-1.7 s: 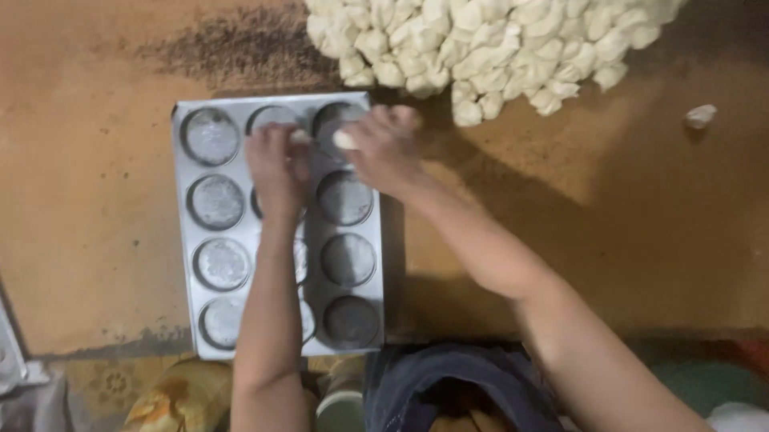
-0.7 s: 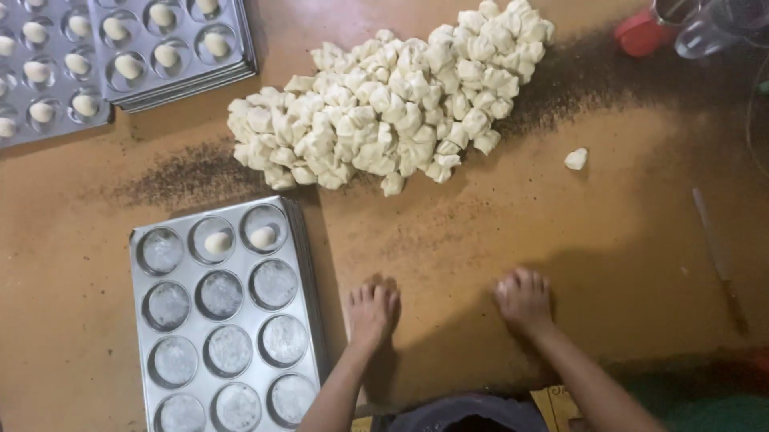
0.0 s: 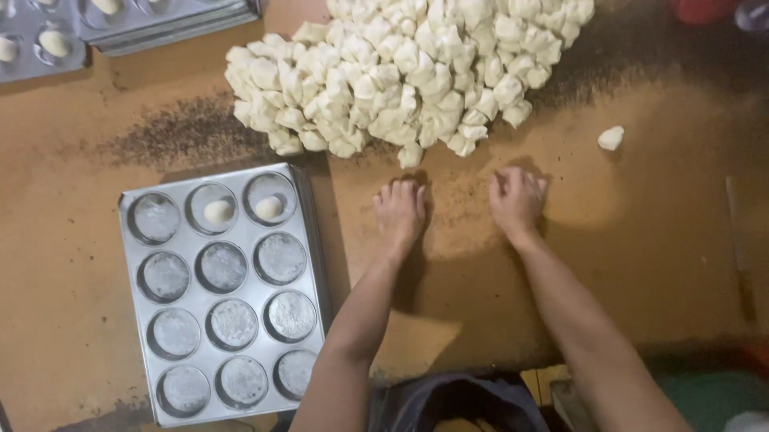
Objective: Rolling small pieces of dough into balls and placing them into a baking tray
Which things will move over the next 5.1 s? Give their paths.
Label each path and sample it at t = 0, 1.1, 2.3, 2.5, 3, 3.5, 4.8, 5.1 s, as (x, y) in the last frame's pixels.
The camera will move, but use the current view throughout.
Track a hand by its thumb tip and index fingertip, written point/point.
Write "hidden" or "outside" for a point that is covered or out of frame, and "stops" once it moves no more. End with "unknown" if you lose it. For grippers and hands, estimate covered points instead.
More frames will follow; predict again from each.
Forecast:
dough ball: (401, 200) (389, 222) (221, 271) stops
dough ball: (514, 192) (475, 201) (276, 261) stops
dough ball: hidden hidden (413, 137) (395, 281) (401, 281) (412, 249) (260, 347) (226, 325)
dough ball: hidden hidden (450, 265) (523, 299) (487, 273) (495, 231) (309, 329) (284, 325)
left hand: (423, 200)/(413, 203) (409, 228)/(406, 218) (419, 160)/(419, 145) (419, 258)/(404, 254) (426, 273)/(418, 271) (433, 238)/(428, 232) (271, 349)/(254, 340) (247, 331)/(216, 322)
right hand: (492, 193)/(499, 192) (464, 214)/(466, 196) (451, 273)/(452, 255) (516, 291)/(516, 280) (474, 262)/(478, 258) (488, 217)/(494, 205) (305, 336)/(298, 328) (309, 295)/(310, 273)

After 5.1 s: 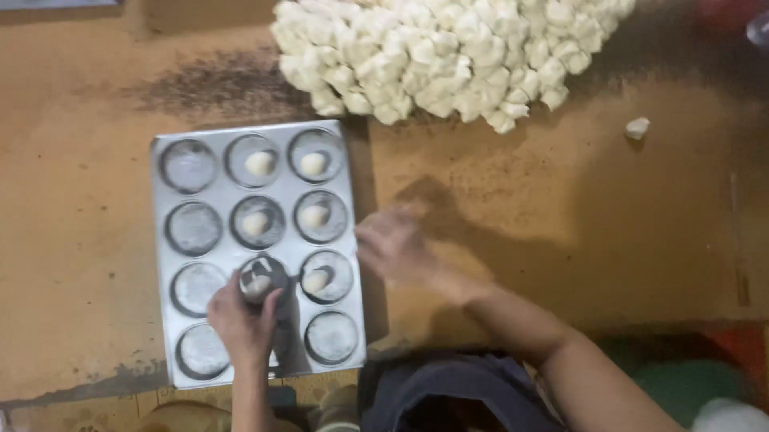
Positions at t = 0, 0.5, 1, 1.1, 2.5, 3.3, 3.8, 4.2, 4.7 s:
dough ball: hidden (436, 55) (434, 255) (431, 235) (409, 218) (280, 362) (273, 356) stops
dough ball: hidden (493, 159) (542, 286) (534, 258) (555, 201) (323, 360) (325, 354) stops
dough ball: hidden hidden hidden hidden hidden hidden hidden (427, 78) (451, 195)
dough ball: hidden hidden hidden hidden hidden hidden (473, 64) (519, 249) (538, 191)
left hand: (281, 291)/(250, 280) (456, 67)/(456, 36) (459, 240)/(448, 231) (458, 229)/(452, 219) (433, 210)/(428, 207) (293, 359)/(279, 352) (383, 231)/(380, 214) (444, 97)/(440, 82) (480, 198)/(468, 189)
right hand: (360, 252)/(359, 231) (511, 161)/(510, 148) (546, 276)/(544, 275) (538, 229)/(549, 225) (548, 196)/(556, 190) (327, 370)/(322, 359) (441, 82)/(458, 65) (515, 253)/(517, 241) (524, 190)/(534, 188)

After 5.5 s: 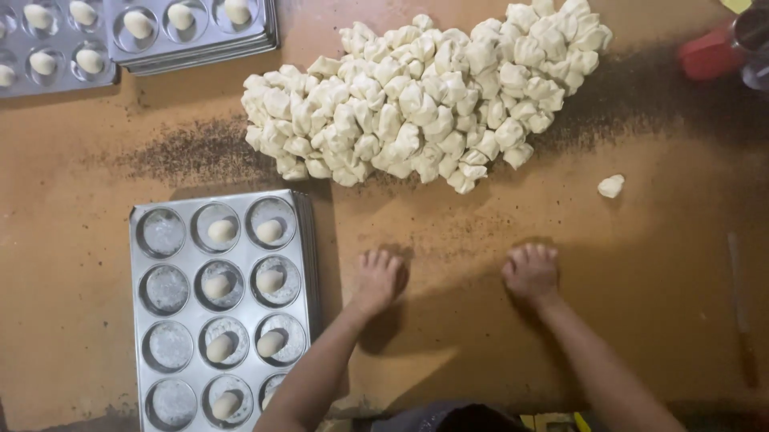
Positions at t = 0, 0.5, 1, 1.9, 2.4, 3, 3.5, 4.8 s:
dough ball: (381, 270) (377, 249) (363, 295) (163, 287) stops
dough ball: (526, 264) (520, 230) (411, 235) (164, 237) stops
dough ball: hidden hidden hidden hidden (385, 239) (394, 300) (389, 276) (254, 376)
dough ball: hidden hidden hidden (381, 103) (514, 339) (497, 321) (517, 284) (267, 303)
left hand: (403, 268)/(402, 260) (397, 244)/(393, 242) (361, 300)/(361, 284) (292, 223)/(279, 210) (398, 249)/(386, 229) (414, 305)/(415, 297) (419, 277)/(415, 273) (234, 399)/(217, 393)
right hand: (501, 261)/(506, 256) (505, 230)/(509, 225) (406, 242)/(408, 215) (359, 129)/(366, 130) (511, 349)/(518, 338) (486, 309)/(489, 301) (503, 280)/(503, 267) (201, 354)/(193, 343)

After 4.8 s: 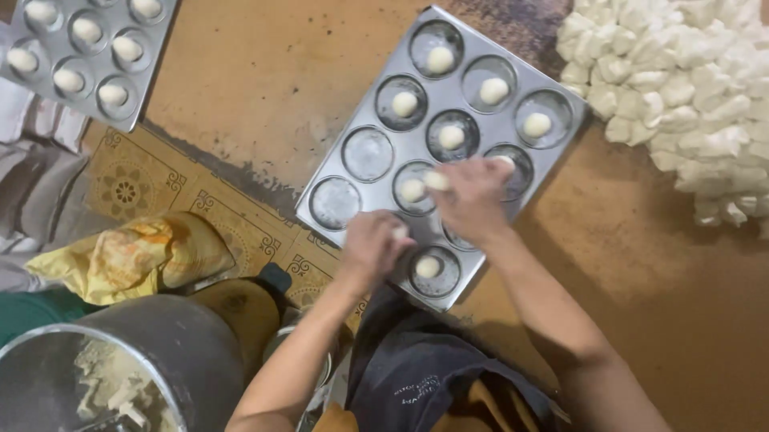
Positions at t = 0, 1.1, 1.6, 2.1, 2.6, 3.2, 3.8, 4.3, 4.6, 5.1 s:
metal twelve-cup baking tray: (436, 162) (319, 144) (230, 82) stops
dough ball: (399, 233) (161, 135) stops
dough ball: (436, 181) (187, 88) stops
dough ball: hidden hidden hidden hidden (672, 181) (587, 250) (575, 276) (605, 255) (617, 214) (626, 188)
dough ball: hidden hidden hidden outside (687, 332) (662, 307) (652, 346) (667, 289) (713, 291) (735, 258)
left hand: (418, 241)/(406, 225) (284, 236)/(277, 237) (216, 176)/(190, 176) (586, 140)/(607, 119) (646, 190)/(653, 173) (601, 268)/(597, 252) (596, 288)/(590, 281) (618, 262)/(609, 256) (627, 224)/(622, 215) (623, 206)/(617, 200)
right hand: (433, 185)/(439, 170) (409, 217)/(406, 200) (541, 253)/(539, 247) (720, 143)/outside (659, 328)/(668, 318) (641, 277)/(653, 281) (650, 324)/(650, 330) (647, 270)/(657, 272) (682, 271)/(689, 269) (685, 253)/(701, 250)

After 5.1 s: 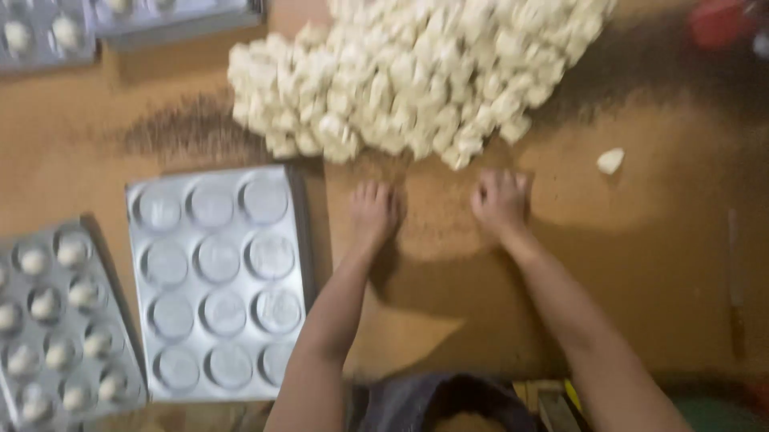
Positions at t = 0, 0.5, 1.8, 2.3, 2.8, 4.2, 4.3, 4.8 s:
dough ball: (375, 202) (327, 260) (214, 223) stops
dough ball: (496, 192) (372, 220) (261, 208) stops
dough ball: hidden hidden (395, 268) (376, 262) (374, 258) (230, 257) (223, 255) (221, 266)
dough ball: hidden hidden (499, 283) (515, 296) (510, 266) (265, 257) stops
left hand: (396, 209)/(389, 207) (333, 271)/(326, 257) (400, 274)/(387, 264) (397, 266)/(392, 257) (399, 260)/(396, 256) (232, 262)/(211, 253) (237, 261)/(209, 248) (347, 141)/(344, 133)
right hand: (478, 203)/(483, 195) (372, 239)/(370, 216) (488, 290)/(505, 276) (498, 280)/(500, 286) (488, 263)/(492, 258) (269, 253)/(269, 235) (310, 183)/(315, 176) (442, 275)/(442, 267)

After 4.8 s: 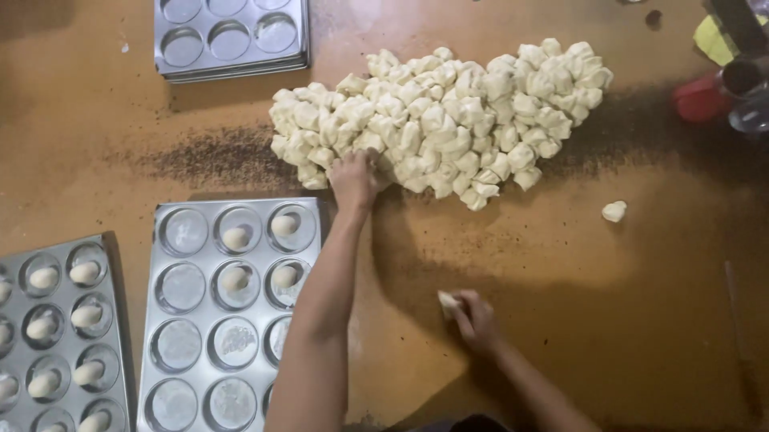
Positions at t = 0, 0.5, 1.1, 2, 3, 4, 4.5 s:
dough ball: (358, 163) (394, 255) (407, 239) (382, 310) (394, 250) (222, 342) (271, 331)
dough ball: (448, 304) (497, 266) (498, 257) (509, 314) (513, 249) (294, 342) (294, 342)
left hand: (369, 168)/(367, 161) (425, 259)/(420, 250) (432, 232)/(423, 226) (413, 303)/(406, 297) (404, 252)/(401, 247) (255, 343)/(224, 327) (455, 279)/(445, 260)
right hand: (454, 302)/(454, 293) (483, 254)/(496, 252) (482, 243)/(488, 234) (502, 309)/(510, 308) (500, 247)/(504, 242) (355, 202)/(366, 205) (456, 279)/(457, 250)

